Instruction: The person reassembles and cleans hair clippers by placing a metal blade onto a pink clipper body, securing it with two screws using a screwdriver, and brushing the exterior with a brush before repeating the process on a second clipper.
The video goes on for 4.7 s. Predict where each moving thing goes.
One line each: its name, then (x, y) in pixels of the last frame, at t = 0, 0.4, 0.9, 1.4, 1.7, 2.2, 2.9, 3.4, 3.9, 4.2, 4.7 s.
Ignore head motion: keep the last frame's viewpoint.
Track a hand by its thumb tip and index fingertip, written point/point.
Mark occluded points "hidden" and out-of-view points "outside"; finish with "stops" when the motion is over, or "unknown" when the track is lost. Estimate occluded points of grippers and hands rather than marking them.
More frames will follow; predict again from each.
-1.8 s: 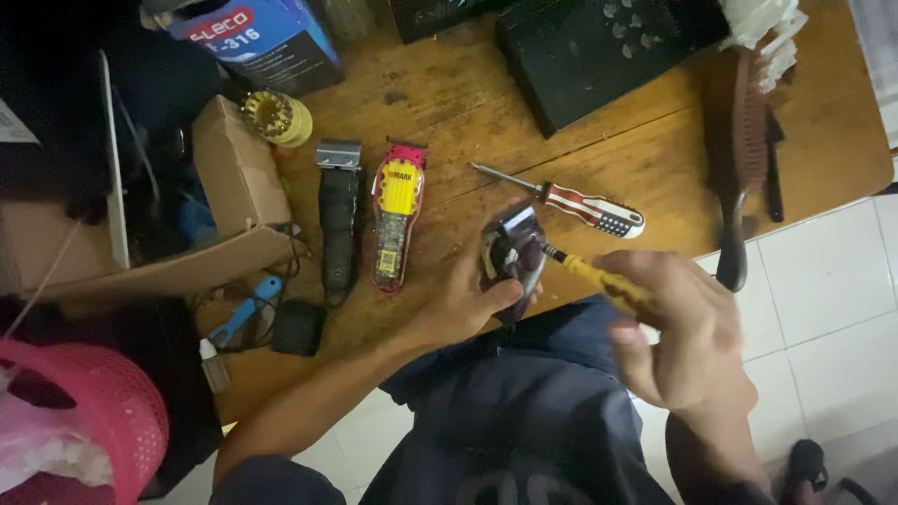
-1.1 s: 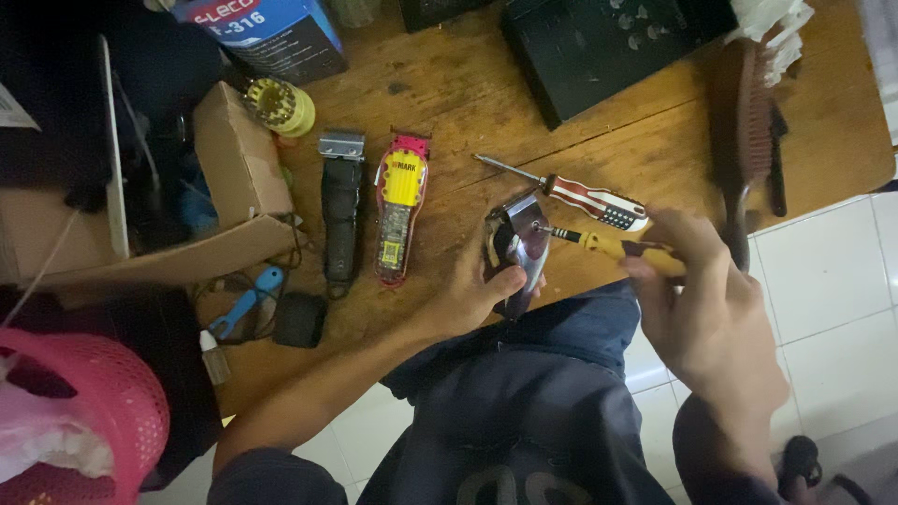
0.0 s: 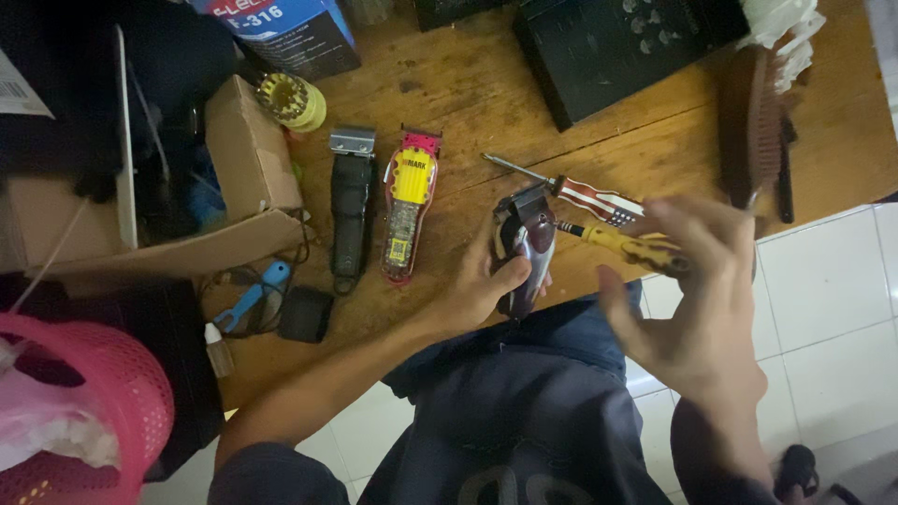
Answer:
yellow-handled screwdriver: (617, 244) (611, 243) (612, 234) (610, 230) (613, 235) (612, 228) (612, 233) (608, 225) (610, 227) (627, 197) (569, 222)
left hand: (525, 267)/(526, 201) (524, 260)/(529, 208) (523, 253)/(529, 215) (520, 246)/(526, 212) (520, 248)/(530, 216) (519, 247)/(526, 212) (516, 240)/(526, 212) (519, 237)/(530, 211) (516, 237)/(526, 209) (508, 225)/(520, 207) (513, 235)/(522, 200)
right hand: (615, 256)/(653, 214) (600, 259)/(653, 201) (601, 256)/(673, 173) (612, 238)/(672, 161) (610, 242)/(667, 164) (602, 236)/(631, 203) (602, 249)/(663, 172) (606, 232)/(655, 165) (611, 232)/(643, 184) (625, 210)/(650, 201) (525, 215)/(537, 188)

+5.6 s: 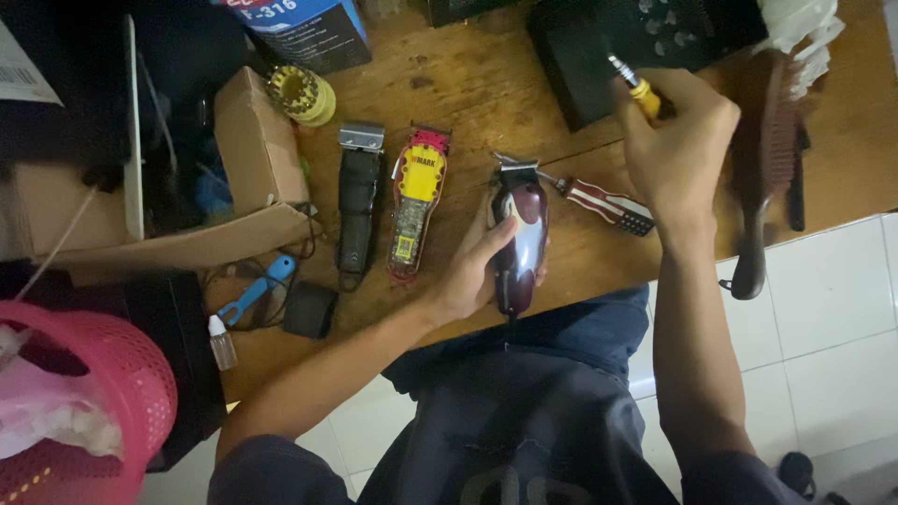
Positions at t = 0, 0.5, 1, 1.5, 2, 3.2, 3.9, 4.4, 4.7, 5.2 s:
maroon and silver hair clipper: (518, 237) (508, 230) (501, 220) stops
yellow-handled screwdriver: (645, 98) (709, 193) (610, 307) (585, 307) (585, 303) (587, 305) (564, 299) (570, 308) (552, 305) (560, 308)
left hand: (510, 221)/(528, 200) (531, 254)/(525, 204) (513, 231)/(518, 199) (516, 236)/(518, 198) (516, 233)/(519, 192) (516, 231)/(520, 200) (523, 240)/(514, 195) stops
right hand: (626, 89)/(637, 84) (713, 203)/(734, 179) (609, 302)/(641, 293) (576, 303)/(610, 289) (582, 295)/(615, 287) (580, 299)/(614, 291) (573, 299)/(590, 293) (563, 336)/(576, 269) (580, 352)/(556, 322) (572, 348)/(575, 301)

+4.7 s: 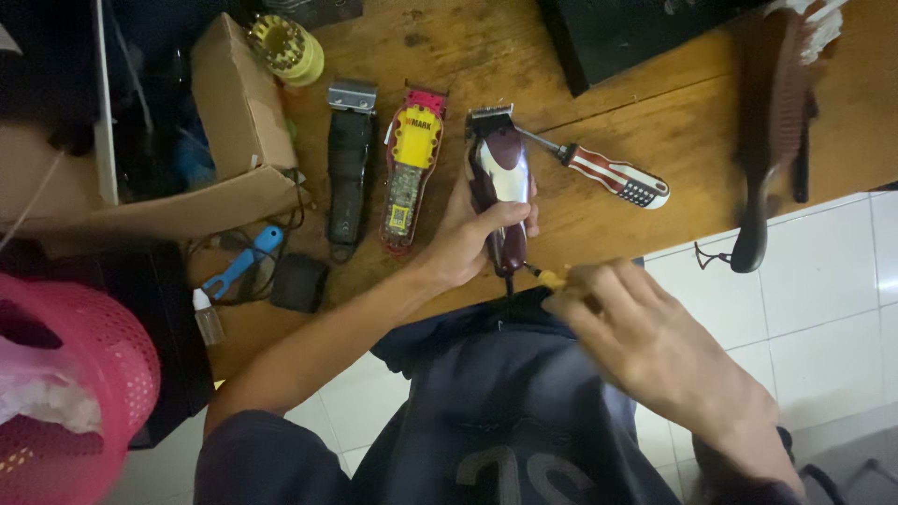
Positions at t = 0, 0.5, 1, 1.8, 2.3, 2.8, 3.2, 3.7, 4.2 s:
yellow-handled screwdriver: (556, 281) (565, 283) (574, 282) (563, 280) (568, 284) (585, 289) (579, 300) (573, 291) (574, 283)
left hand: (525, 210)/(512, 163) (527, 214)/(517, 168) (528, 213)/(519, 167) (528, 214)/(524, 179) (528, 217)/(525, 179) (525, 218)/(517, 169) (527, 216)/(525, 178) (524, 217)/(515, 170) (523, 212)/(516, 168)
right hand: (583, 330)/(560, 298) (576, 325)/(582, 277) (567, 321)/(581, 267) (577, 314)/(580, 286) (575, 310)/(593, 276) (579, 312)/(598, 258) (575, 325)/(582, 285) (573, 310)/(592, 272) (566, 304)/(598, 268)

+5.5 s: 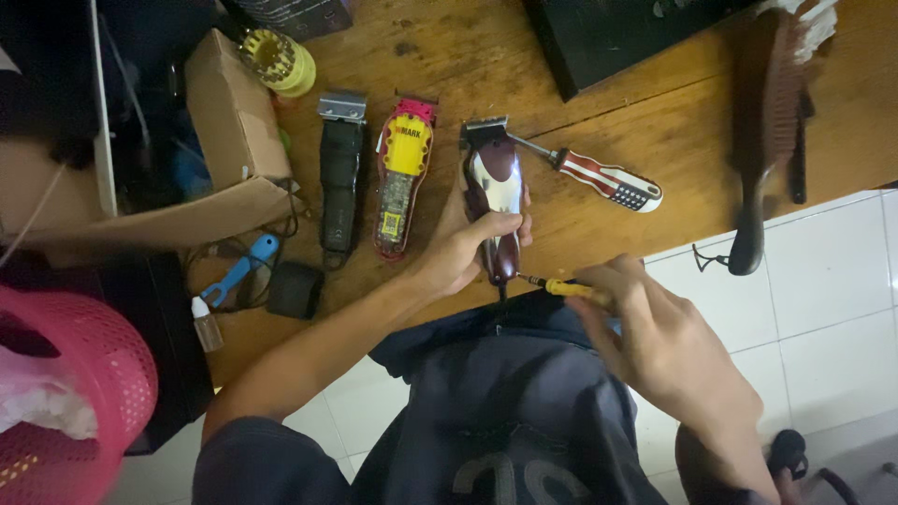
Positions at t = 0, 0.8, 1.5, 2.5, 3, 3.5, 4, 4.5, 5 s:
yellow-handled screwdriver: (574, 290) (623, 260) (539, 320) (538, 322) (539, 320) (520, 320) (691, 127) (704, 50) (671, 226)
right hand: (571, 305)/(594, 270) (602, 281)/(652, 262) (517, 279)/(527, 262) (532, 303)/(525, 269) (518, 279)/(526, 269) (514, 277)/(523, 267) (675, 102)/(669, 101) (671, 50)/(676, 38) (682, 230)/(684, 210)

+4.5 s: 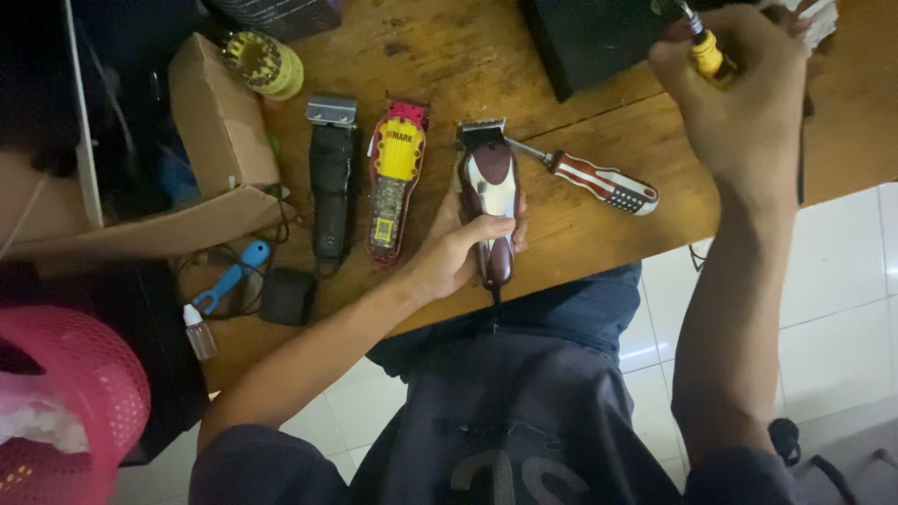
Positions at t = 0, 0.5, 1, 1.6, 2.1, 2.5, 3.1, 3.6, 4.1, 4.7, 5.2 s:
yellow-handled screwdriver: (706, 53) (671, 238) (556, 314) (556, 315) (554, 315) (566, 302) (546, 306) (539, 304) (551, 305) (548, 304) (555, 299)
right hand: (671, 53)/(676, 40) (683, 243)/(685, 220) (554, 315)/(588, 297) (547, 318)/(590, 302) (550, 317)/(585, 301) (559, 309)/(589, 287) (557, 330)/(558, 302) (561, 331)/(551, 301) (536, 336)/(559, 273) (568, 324)/(560, 275) (552, 317)/(572, 256)

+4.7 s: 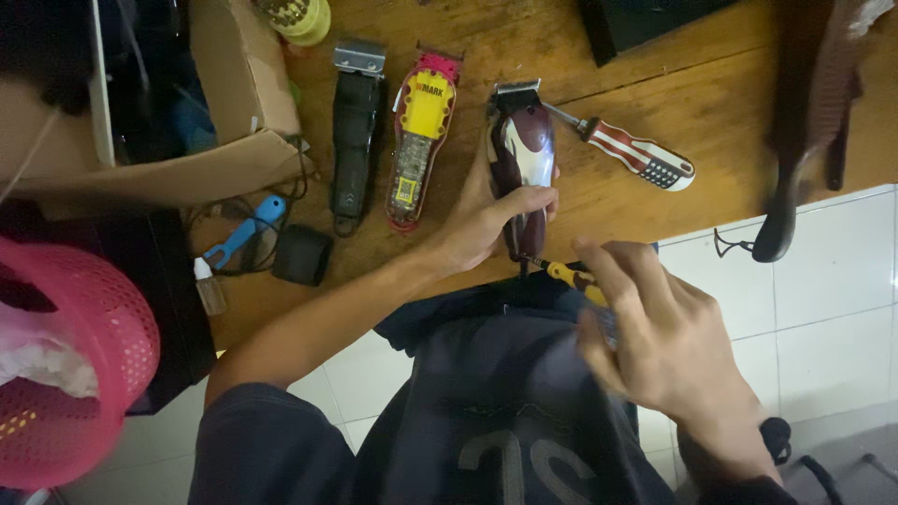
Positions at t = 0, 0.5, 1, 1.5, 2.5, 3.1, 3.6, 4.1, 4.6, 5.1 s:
yellow-handled screwdriver: (577, 281) (582, 277) (584, 282) (585, 279) (622, 281) (605, 292) (595, 287) (592, 288) (581, 287) (581, 280)
right hand: (595, 304)/(594, 251) (575, 296)/(606, 232) (572, 291)/(602, 242) (568, 301)/(613, 240) (595, 281)/(625, 253) (570, 288)/(603, 269) (559, 278)/(590, 263) (557, 287)/(588, 268) (555, 292)/(615, 262) (574, 291)/(599, 258)

